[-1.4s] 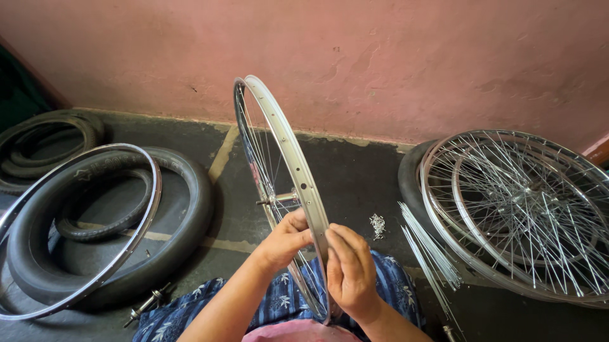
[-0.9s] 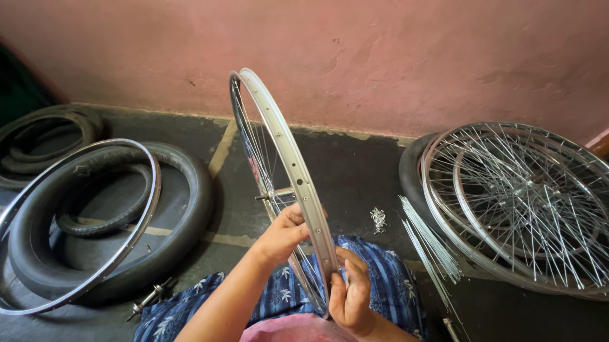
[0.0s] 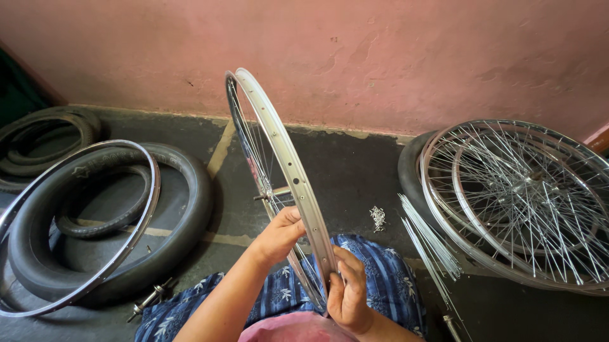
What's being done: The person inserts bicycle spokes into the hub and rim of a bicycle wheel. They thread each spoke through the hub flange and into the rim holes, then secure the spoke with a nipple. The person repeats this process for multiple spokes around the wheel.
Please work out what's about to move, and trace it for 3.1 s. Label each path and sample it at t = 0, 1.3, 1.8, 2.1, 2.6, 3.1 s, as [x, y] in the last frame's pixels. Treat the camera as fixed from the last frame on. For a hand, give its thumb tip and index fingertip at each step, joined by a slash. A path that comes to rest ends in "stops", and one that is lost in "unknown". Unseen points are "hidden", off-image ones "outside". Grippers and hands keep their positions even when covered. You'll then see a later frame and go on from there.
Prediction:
partly spoked silver bicycle wheel: [280, 192] [278, 191] [280, 190] [279, 188] [242, 186] [254, 185]
left hand: [311, 223]/[320, 227] [309, 238]/[308, 230] [319, 252]/[324, 247] [305, 240]/[308, 230] [224, 251]/[213, 205] [232, 298]/[218, 273]
right hand: [336, 273]/[341, 262] [332, 274]/[333, 264] [330, 276]/[324, 266] [329, 271]/[334, 252] [310, 266]/[305, 246] [428, 280]/[437, 274]

